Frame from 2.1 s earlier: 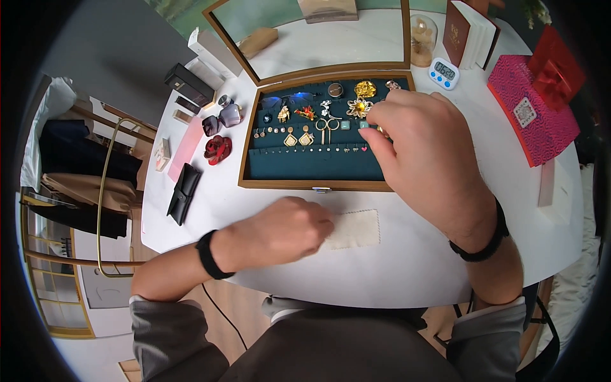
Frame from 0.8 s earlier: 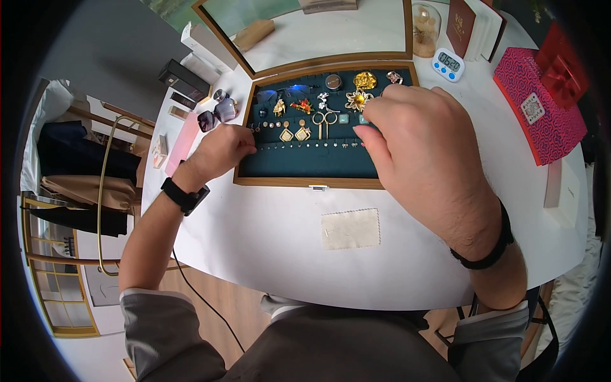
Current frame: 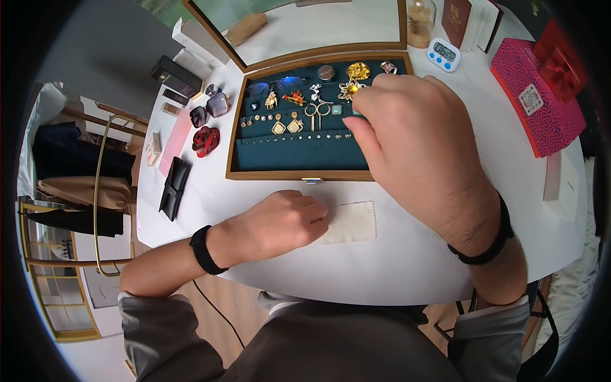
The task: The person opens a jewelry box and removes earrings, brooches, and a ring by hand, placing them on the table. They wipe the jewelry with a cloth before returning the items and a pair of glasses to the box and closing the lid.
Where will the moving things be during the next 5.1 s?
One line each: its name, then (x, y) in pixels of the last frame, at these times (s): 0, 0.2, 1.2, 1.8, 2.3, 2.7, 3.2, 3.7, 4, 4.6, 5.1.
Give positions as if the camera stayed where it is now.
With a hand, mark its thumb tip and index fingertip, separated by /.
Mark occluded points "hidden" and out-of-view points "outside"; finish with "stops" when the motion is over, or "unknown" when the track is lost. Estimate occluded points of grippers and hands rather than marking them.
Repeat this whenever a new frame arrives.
left hand: (306, 234)/(312, 226) (305, 237)/(302, 235) (306, 235)/(304, 234) (311, 232)/(313, 228) (326, 237)/(320, 226) (316, 235)/(311, 230) (238, 157)/(233, 154) (224, 145)/(227, 142) (223, 145)/(225, 143) (229, 144)/(232, 138) (234, 143)/(237, 142)
right hand: (360, 122)/(374, 119) (357, 122)/(372, 120) (359, 126)/(370, 118) (352, 215)/(354, 215) (349, 216)/(350, 215) (349, 219)/(349, 217) (349, 218)/(350, 216) (353, 217)/(354, 217) stops

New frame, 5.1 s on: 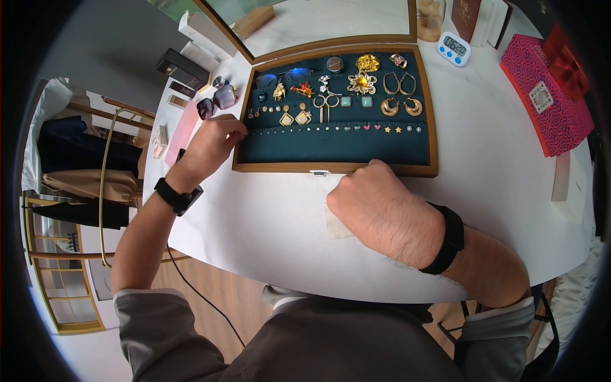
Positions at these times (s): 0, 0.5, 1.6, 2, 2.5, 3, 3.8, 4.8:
wood-framed glass jewelry box lid: (321, 15) (321, 15) (321, 15) (321, 15) (321, 15) (321, 15) (321, 15) (342, 27)
left hand: (240, 135)/(244, 133) (242, 135)/(245, 133) (240, 134)/(243, 133) (225, 122)/(227, 121) (278, 192)/(277, 190) (268, 166)/(254, 175) (222, 75)/(219, 55) outside
right hand: (363, 214)/(362, 214) (362, 217)/(361, 216) (365, 216)/(365, 216) (364, 216)/(363, 217) (371, 143)/(382, 144) (453, 125)/(466, 147) (455, 121)/(466, 145) (468, 116)/(478, 143)

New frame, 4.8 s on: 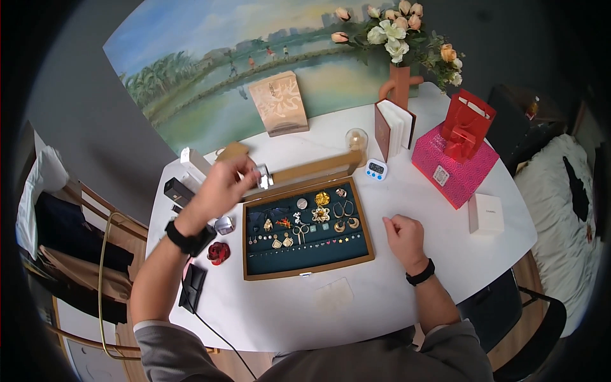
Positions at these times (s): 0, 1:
wood-framed glass jewelry box lid: (304, 175) (305, 229)
left hand: (257, 174)/(253, 179) (303, 284)/(300, 278)

